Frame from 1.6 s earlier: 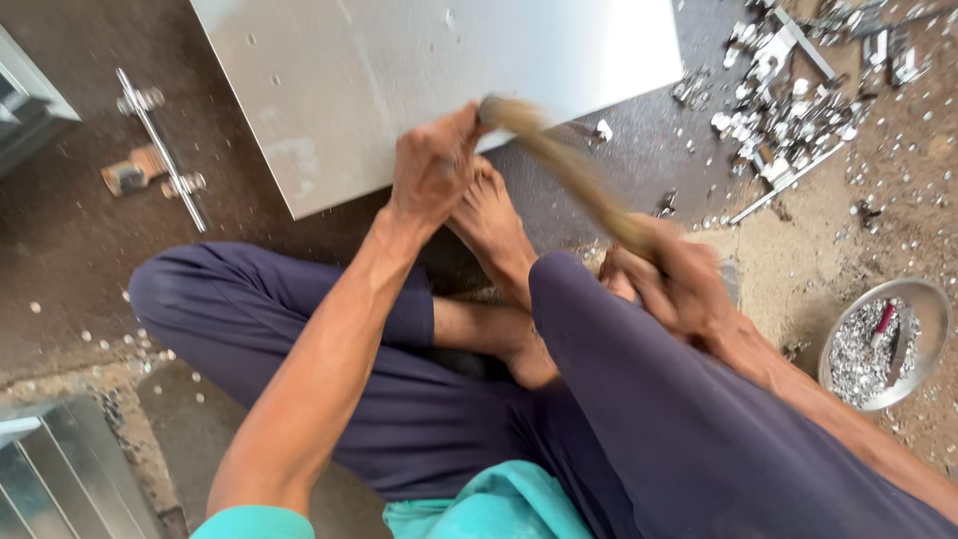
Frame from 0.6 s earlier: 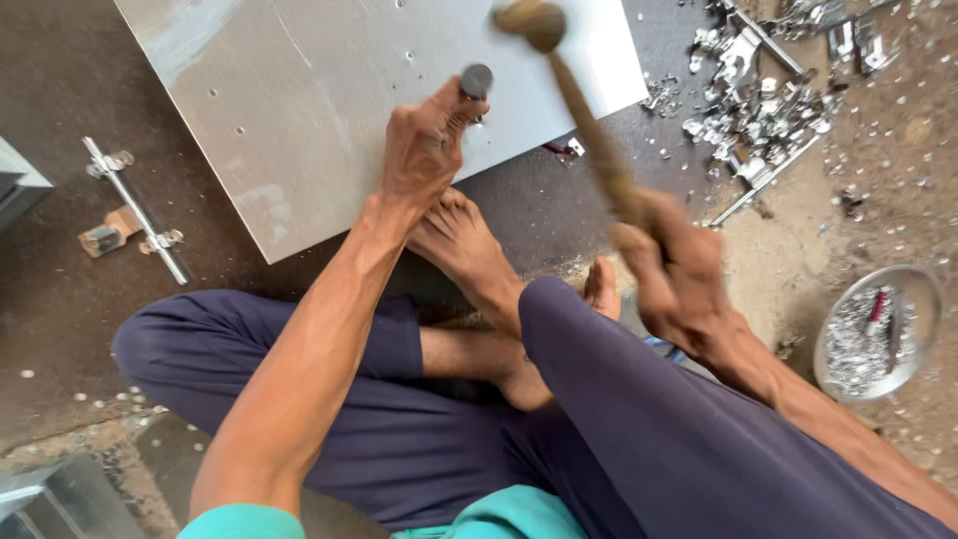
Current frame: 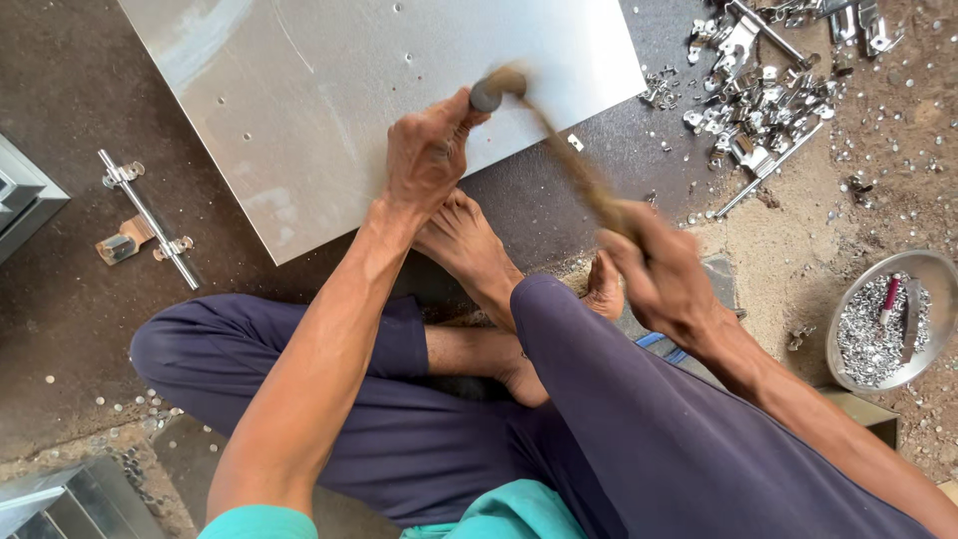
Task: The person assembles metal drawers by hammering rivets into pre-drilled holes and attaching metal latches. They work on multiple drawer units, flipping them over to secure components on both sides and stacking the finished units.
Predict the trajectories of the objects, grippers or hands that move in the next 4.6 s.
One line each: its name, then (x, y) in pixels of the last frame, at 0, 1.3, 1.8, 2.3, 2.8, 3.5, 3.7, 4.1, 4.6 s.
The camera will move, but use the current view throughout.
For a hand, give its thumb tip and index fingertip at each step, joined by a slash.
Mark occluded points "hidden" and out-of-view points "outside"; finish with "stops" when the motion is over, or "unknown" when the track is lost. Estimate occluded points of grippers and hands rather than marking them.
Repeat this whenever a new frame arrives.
wooden-handled hammer: (572, 165) (662, 68) (574, 86) (446, 160) (486, 70) (484, 105) (539, 20) (494, 104) (614, 278)
round-headed steel punch: (482, 102) (266, 101) (148, 205) (347, 76) (393, 81) (355, 68) (419, 70) (439, 69) (368, 238)
left hand: (482, 114)/(478, 99) (270, 100)/(289, 107) (130, 204)/(133, 188) (311, 102)/(310, 94) (353, 108)/(344, 92) (328, 78)/(343, 84) (379, 88)/(380, 80) (404, 91)/(404, 80) (329, 260)/(340, 272)
right hand: (615, 238)/(612, 228) (649, 145)/(656, 168) (600, 152)/(596, 142) (488, 219)/(495, 202) (536, 173)/(533, 178) (528, 194)/(522, 183) (569, 181)/(561, 177) (556, 193)/(556, 182) (581, 301)/(586, 270)

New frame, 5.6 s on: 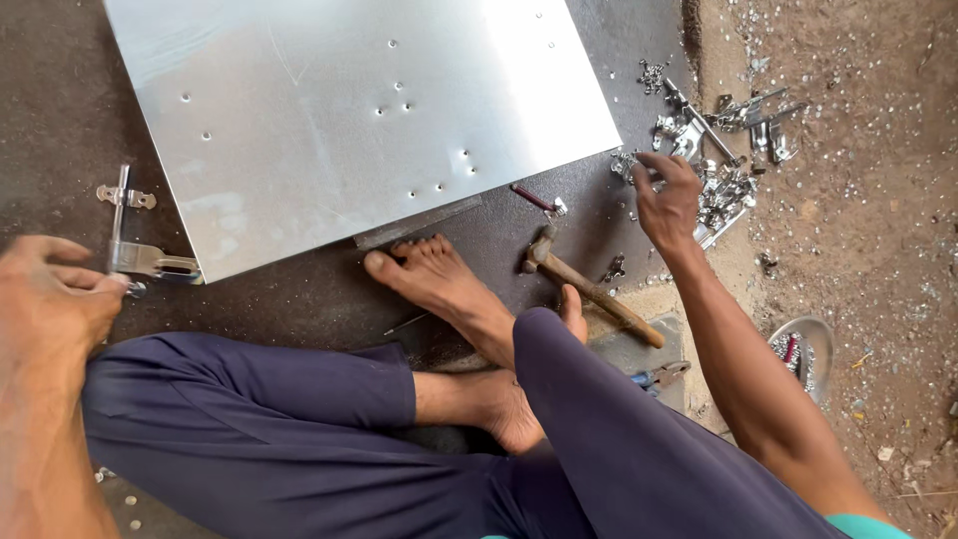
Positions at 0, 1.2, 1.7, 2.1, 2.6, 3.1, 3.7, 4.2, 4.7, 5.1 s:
sheet metal drawer tray: (362, 108) (362, 108) (362, 108) (362, 108) (362, 108) (362, 108) (361, 86) outside (379, 67) (280, 27)
sliding bolt latch with hasp: (123, 247) (92, 265) stops
small metal latch loop bracket: hidden (455, 188) (457, 185) (451, 207) (465, 223) (431, 185) (421, 194) hidden hidden hidden
left hand: (122, 277)/(83, 259) (460, 213)/(455, 192) (463, 213)/(458, 189) (460, 237)/(454, 213) (454, 251)/(456, 226) (413, 186)/(411, 182) (308, 257)/(320, 253) (522, 217)/(554, 183) (435, 171)/(446, 192) (321, 111)/(333, 117)
right hand: (634, 164)/(636, 158) (662, 52)/(662, 52) (483, 212)/(481, 201) (477, 230)/(473, 221) (474, 220)/(472, 209) (454, 177)/(459, 166) (446, 245)/(419, 198) outside/(671, 14) (506, 190)/(480, 178) (431, 259)/(443, 137)

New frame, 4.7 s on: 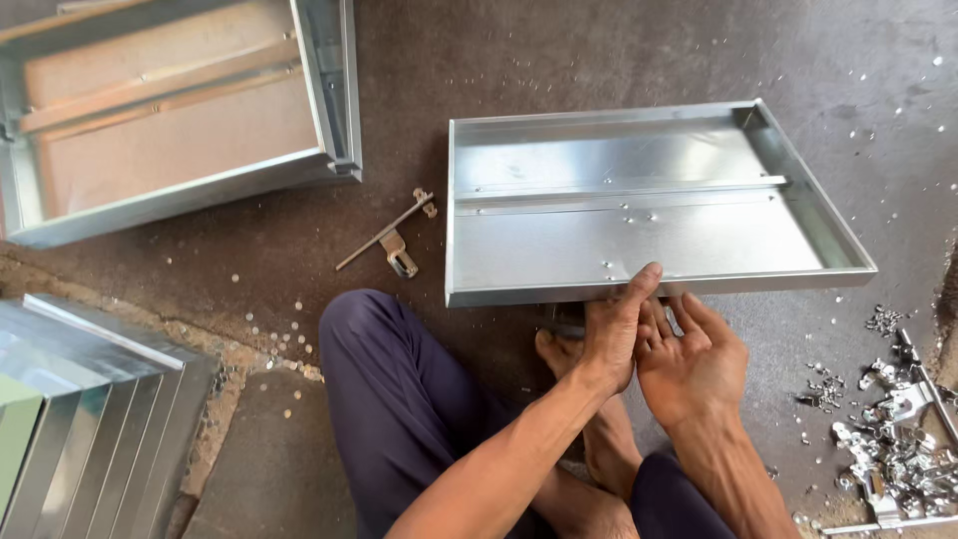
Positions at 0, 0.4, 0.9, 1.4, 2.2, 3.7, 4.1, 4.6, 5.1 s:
sheet metal drawer tray: (641, 202) (583, 165) (583, 174) (571, 219) (558, 218) (597, 219) (595, 222) (599, 223) (607, 220)
wooden-handled hammer: (706, 426) (706, 426) (706, 426) (706, 426) (684, 352) (771, 233) (713, 321) (668, 338) (746, 399)
rectangular steel anvil block: (566, 319) (594, 308) (620, 304) stops
left hand: (646, 274)/(642, 294) (591, 213)/(588, 220) (593, 218)/(591, 227) (584, 309)/(589, 309) (574, 289)/(570, 282) (628, 290)/(622, 291) (600, 287)/(577, 261) (590, 287)/(577, 271) (607, 288)/(588, 286)
right hand: (687, 313)/(667, 299) (601, 340)/(650, 262) (680, 261)/(696, 228) (698, 301)/(707, 302) (686, 430)/(688, 419) (702, 292)/(733, 295) (711, 407)/(697, 412) (580, 345)/(583, 338) (745, 451)/(740, 447)

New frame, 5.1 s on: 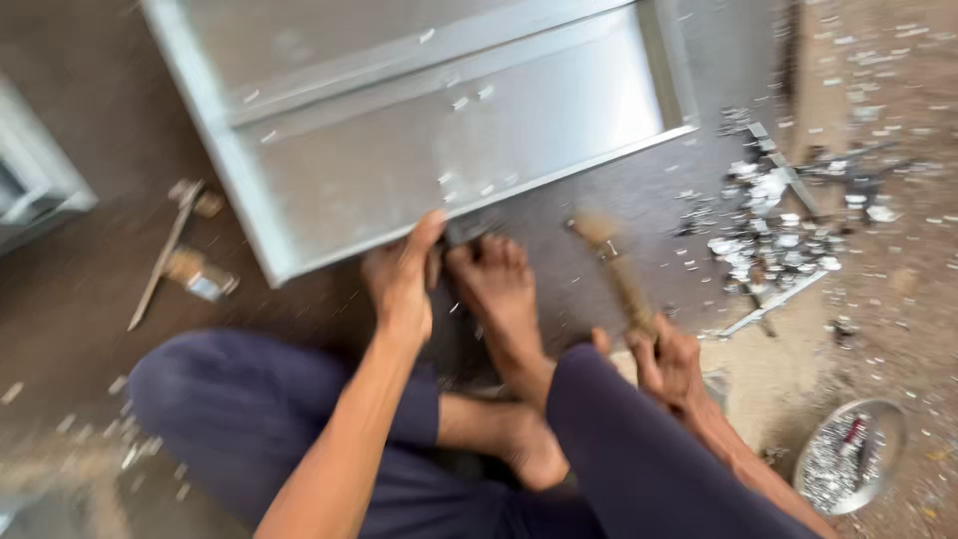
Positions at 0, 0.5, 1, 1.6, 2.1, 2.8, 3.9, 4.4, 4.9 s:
sheet metal drawer tray: (427, 105) (427, 67) (427, 67) (427, 67) (427, 67) (427, 67) (472, 3) outside outside
wooden-handled hammer: (623, 281) (595, 282) stops
small metal bolt keeper plate: hidden hidden (620, 245) (545, 294) (584, 249) (567, 274) (564, 49) outside (537, 25)
left hand: (435, 220)/(419, 218) (648, 249)/(648, 253) (609, 261)/(614, 225) (543, 304)/(544, 280) (585, 275)/(588, 264) (555, 287)/(558, 267) outside outside (522, 5)/outside
right hand: (633, 328)/(630, 320) (732, 287)/(738, 276) (745, 215)/(752, 208) (741, 209)/(743, 206) (605, 275)/(605, 262) (586, 276)/(581, 264) (590, 83)/(589, 56) outside (637, 16)/(575, 11)

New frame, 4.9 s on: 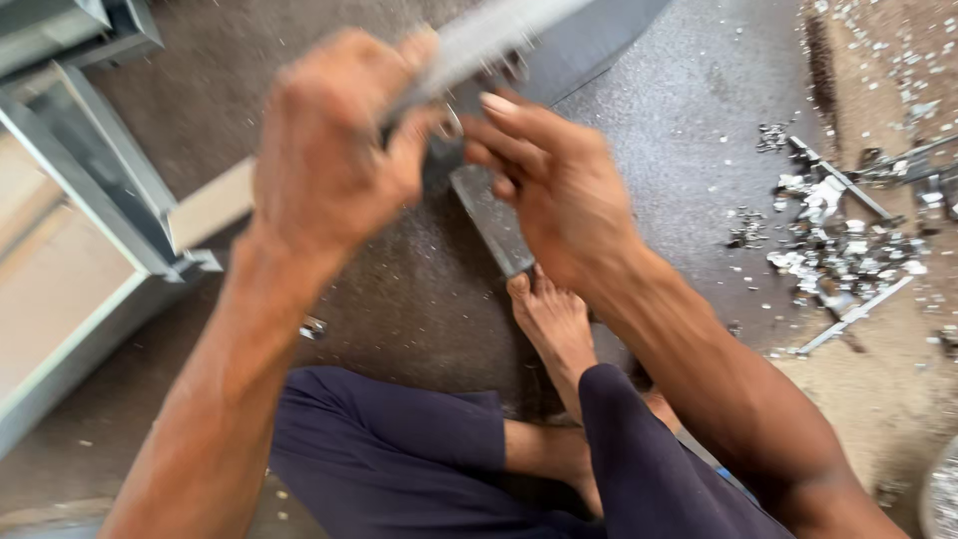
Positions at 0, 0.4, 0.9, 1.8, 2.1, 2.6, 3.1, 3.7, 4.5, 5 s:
sheet metal drawer tray: (449, 82) (507, 135) (506, 132) (483, 156) (473, 168) (488, 168) (481, 168) (476, 184) (513, 143) (506, 126)
wooden-handled hammer: (594, 314) (594, 314) (594, 314) (594, 314) (594, 314) (638, 345) (536, 274) (823, 330) (719, 303) (719, 303)
rectangular steel anvil block: (494, 222) hidden hidden hidden hidden hidden hidden hidden (511, 239) (442, 277)
left hand: (437, 111)/(432, 43) (471, 234)/(477, 203) (446, 234)/(455, 226) (460, 264)/(462, 260) (474, 286)/(468, 276) (458, 292)/(454, 277) (448, 291)/(445, 279) (445, 294)/(447, 288) (448, 201)/(461, 203) (438, 228)/(440, 231)
right hand: (504, 106)/(482, 105) (505, 179)/(507, 187) (504, 210)/(504, 214) (545, 232)/(578, 211) (553, 251)/(579, 237) (506, 310)/(489, 285) (469, 303)/(457, 281) (500, 313)/(488, 290) (488, 264)/(500, 210) (483, 250)/(479, 223)

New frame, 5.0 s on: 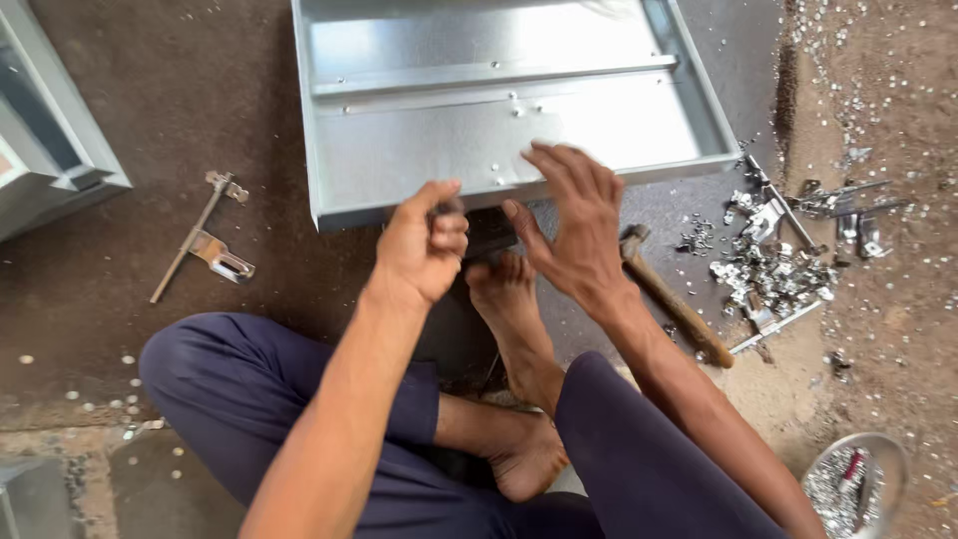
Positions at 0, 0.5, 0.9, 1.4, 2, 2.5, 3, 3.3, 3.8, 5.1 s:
sheet metal drawer tray: (506, 97) (499, 107) (493, 110) (488, 111) (489, 117) (493, 118) (495, 80) (543, 45) (441, 142) (466, 169)
wooden-handled hammer: (674, 304) (674, 304) (660, 295) (561, 241) (541, 237) (605, 263) (657, 284) (655, 249) (615, 200) (615, 200)
sliding bolt latch with hasp: (196, 240) (196, 240) (196, 240) (196, 240) (196, 240) (196, 240) (196, 240) (196, 240) (196, 240) (461, 153)
left hand: (442, 180)/(438, 185) (307, 100)/(289, 133) (390, 171)/(351, 174) (381, 167)/(351, 160) (387, 174)/(345, 188) (386, 174)/(338, 189) (371, 131)/(335, 111) (498, 155)/(458, 150) (310, 159)/(309, 198) (528, 169)/(522, 169)
right hand: (492, 214)/(496, 184) (567, 248)/(573, 210) (682, 340)/(695, 334) (589, 308)/(582, 316) (589, 296)/(592, 311) (513, 259)/(521, 251) (670, 329)/(674, 344) (637, 294)/(658, 266) (579, 245)/(574, 234) (714, 145)/(711, 150)

